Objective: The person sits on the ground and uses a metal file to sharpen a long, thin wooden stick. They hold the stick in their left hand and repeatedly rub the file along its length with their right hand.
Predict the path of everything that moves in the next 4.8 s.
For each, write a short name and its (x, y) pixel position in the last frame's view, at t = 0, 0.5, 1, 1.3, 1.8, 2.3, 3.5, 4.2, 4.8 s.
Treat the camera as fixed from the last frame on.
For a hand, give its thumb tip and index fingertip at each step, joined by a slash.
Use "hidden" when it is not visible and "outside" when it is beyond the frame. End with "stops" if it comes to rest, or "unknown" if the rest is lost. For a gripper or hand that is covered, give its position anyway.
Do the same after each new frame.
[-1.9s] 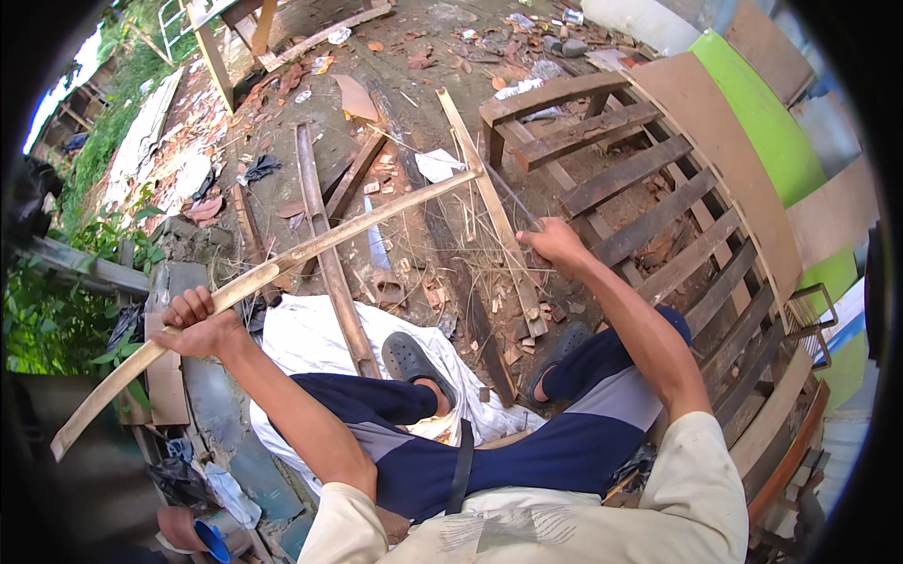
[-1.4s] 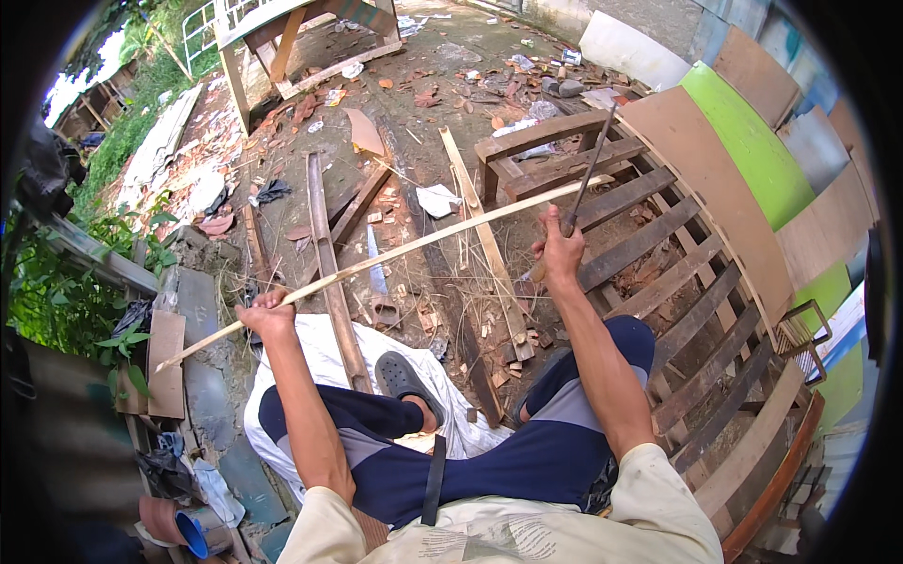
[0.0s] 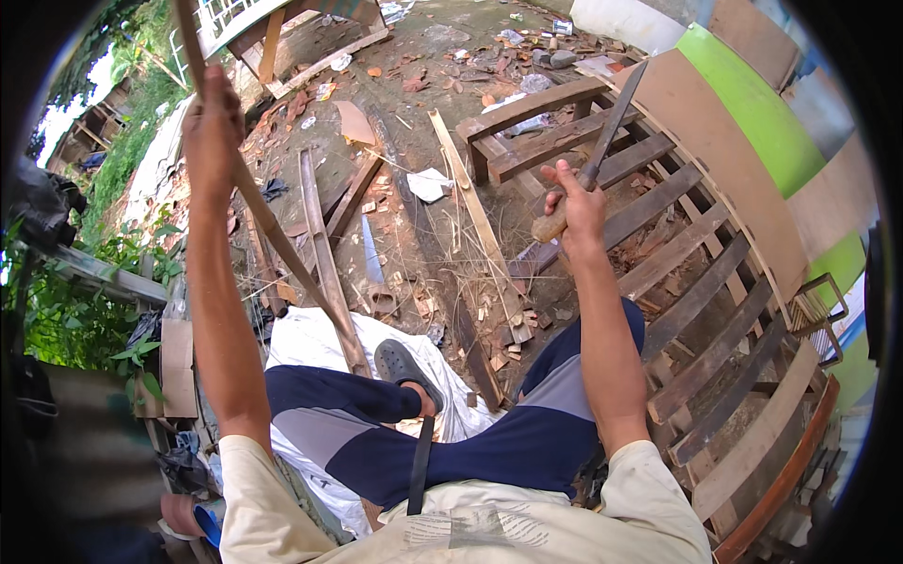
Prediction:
long thin bamboo stick: (254, 200) (256, 229) (264, 291) (275, 291) (282, 306) (290, 308) (314, 301) (312, 304) (306, 304)
long metal file blade with wooden handle: (610, 133) (557, 127) (514, 138) (460, 218) (383, 273) (349, 288) (398, 257) (372, 280) (369, 267)
left hand: (216, 66)/(235, 101) (164, 227)/(200, 233) (195, 302)/(204, 291) (194, 317)/(219, 308) (209, 358)/(236, 336) (223, 365)/(247, 346) (231, 368)/(253, 352) (219, 366)/(250, 355) (222, 348)/(253, 352)
right hand: (563, 161)/(557, 170) (527, 179)/(530, 189) (508, 203)/(518, 213) (464, 261)/(482, 241) (418, 317)/(431, 318) (404, 327)/(416, 320) (417, 308)/(424, 303) (406, 318)/(414, 312) (416, 312)/(424, 309)

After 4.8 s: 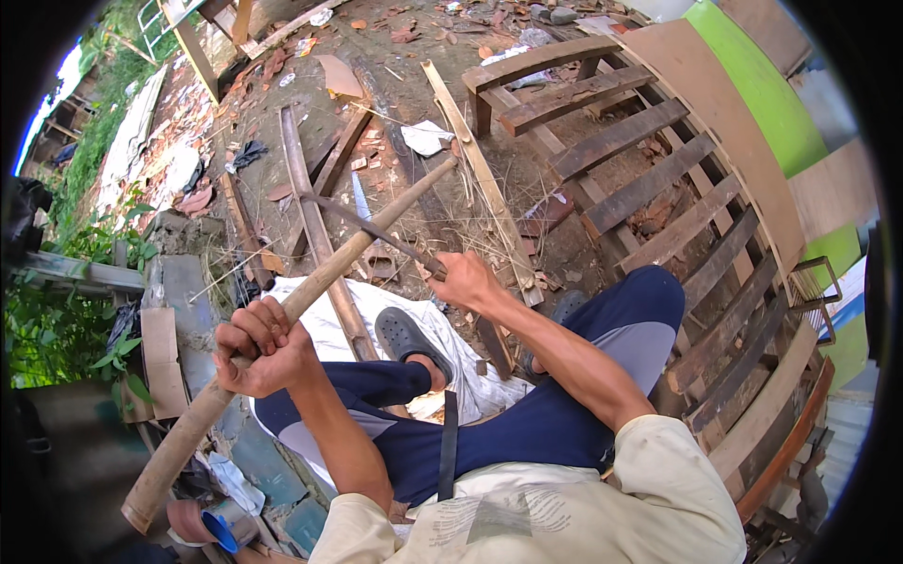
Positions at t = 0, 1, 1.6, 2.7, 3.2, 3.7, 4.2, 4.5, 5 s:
long thin bamboo stick: (313, 286) (324, 287) (332, 285) (344, 283) (312, 283) (315, 290) (314, 290) (311, 293) (317, 286)
long metal file blade with wooden handle: (375, 231) (388, 228) (377, 227) (379, 220) (344, 252) (330, 278) (383, 233) (346, 257) (351, 251)
left hand: (214, 356)/(252, 353) (244, 369)/(269, 364) (262, 372)/(279, 365) (274, 375)/(286, 368) (189, 356)/(245, 350) (204, 344)/(252, 353) (199, 341)/(246, 353) (195, 348)/(245, 360) (215, 354)/(251, 360)
right hand: (431, 281)/(439, 277) (442, 271)/(449, 270) (435, 269)/(441, 263) (435, 269)/(443, 263) (411, 298)/(422, 291) (411, 301)/(421, 290) (419, 292)/(427, 284) (412, 297)/(421, 289) (409, 298)/(418, 289)

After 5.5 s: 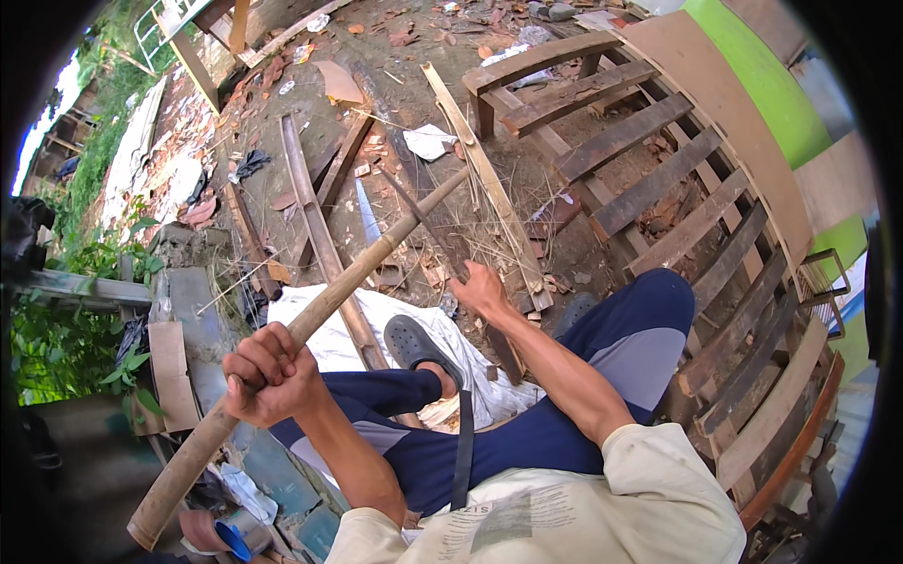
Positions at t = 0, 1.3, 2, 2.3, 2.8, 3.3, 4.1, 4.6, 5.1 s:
long thin bamboo stick: (322, 307) (329, 305) (301, 324) (287, 325) (266, 303) (236, 318) (254, 319) (282, 306) (283, 309)
long metal file blade with wooden handle: (426, 226) (420, 222) (426, 218) (440, 206) (474, 204) (467, 195) (369, 261) (340, 252) (345, 237)
left hand: (229, 384)/(261, 386) (256, 395)/(270, 391) (239, 380)/(263, 373) (212, 422)/(191, 340) (159, 398)/(157, 361) (134, 471)/(144, 407) (184, 445)/(185, 403) (185, 439)/(236, 437) (189, 433)/(235, 436)
right hand: (446, 283)/(454, 280) (442, 278)/(451, 279) (452, 270)/(463, 269) (450, 258)/(466, 262) (489, 268)/(505, 276) (487, 265)/(502, 268) (431, 328)/(458, 321) (407, 319)/(418, 307) (408, 295)/(419, 284)

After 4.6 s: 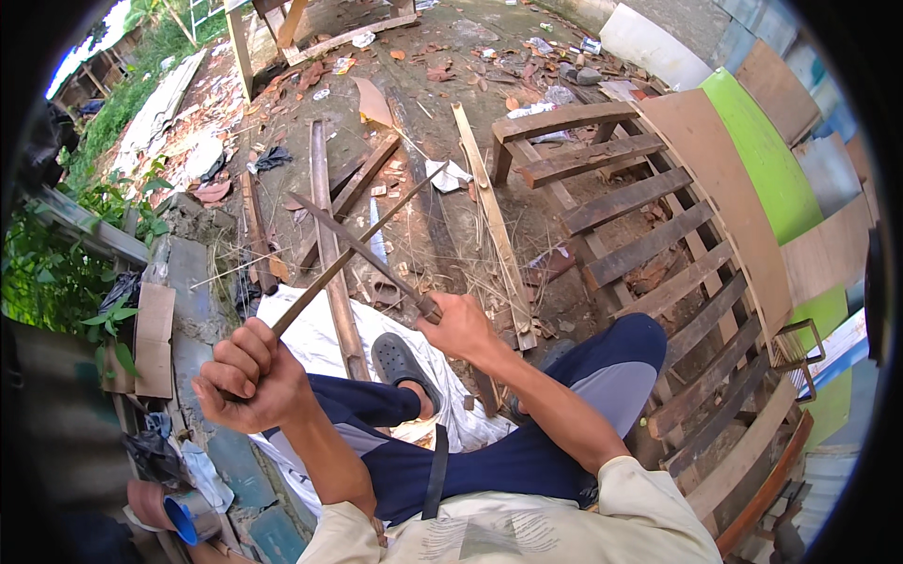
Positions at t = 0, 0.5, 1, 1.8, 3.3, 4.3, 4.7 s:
long thin bamboo stick: (325, 278) (322, 282) (310, 283) (326, 264) (314, 260) (302, 297) (294, 307)
long metal file blade with wooden handle: (365, 254) (369, 243) (335, 272) (409, 216) (400, 222) (391, 263) (381, 261)
left hand: (191, 382)/(244, 394) (194, 379)/(240, 394) (187, 374)/(231, 388) (179, 365)/(218, 383) (205, 377)/(249, 307) (149, 436)/(196, 375) (128, 449)/(175, 393)
right hand: (415, 326)/(425, 318) (417, 307)/(427, 299) (403, 317)/(417, 310) (445, 263)/(451, 263) (429, 276)/(443, 284) (428, 307)/(432, 298) (425, 321)/(435, 320)

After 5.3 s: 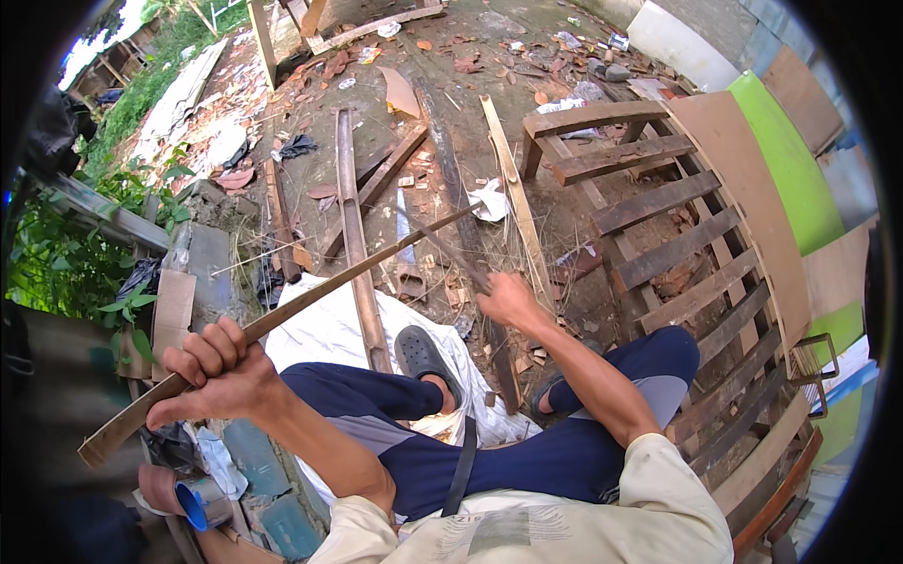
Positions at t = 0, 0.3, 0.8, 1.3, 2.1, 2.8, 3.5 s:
long thin bamboo stick: (302, 302) (303, 303) (309, 304) (316, 303) (325, 302) (316, 305) (316, 299)
long metal file blade with wooden handle: (444, 250) (403, 249) (457, 240) (468, 240) (407, 258) (355, 285) (505, 252)
left hand: (146, 430)/(194, 375) (148, 430)/(198, 374) (152, 427)/(201, 377) (153, 433)/(202, 383) (155, 442)/(204, 394) (159, 432)/(205, 387) (147, 428)/(192, 385)
right hand: (479, 298)/(481, 293) (452, 306)/(456, 298) (485, 295)/(490, 292) (488, 295)/(489, 292) (449, 303)/(453, 300) (439, 311)/(448, 302) (521, 298)/(526, 294)

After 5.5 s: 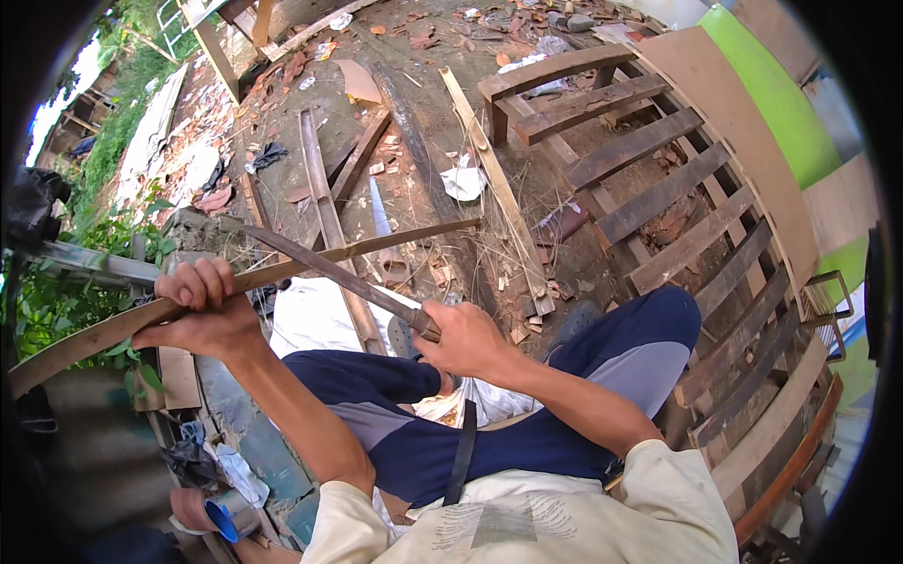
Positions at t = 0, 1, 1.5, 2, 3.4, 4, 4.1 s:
long thin bamboo stick: (275, 272) (299, 267) (296, 260) (304, 260) stops
long metal file blade with wooden handle: (343, 278) (387, 250) (392, 245) (352, 260) (434, 249) (488, 239) (467, 240)
left hand: (129, 352)/(182, 297) (132, 368)/(185, 305) (125, 356)/(175, 297) (125, 357)/(176, 306) (122, 358)/(171, 312) stops
right hand: (423, 333)/(433, 327) (435, 308)/(444, 304) (443, 294)/(451, 294) (423, 305)/(429, 298) (469, 290)/(475, 292) (504, 275)/(510, 277) (499, 275)/(504, 274)

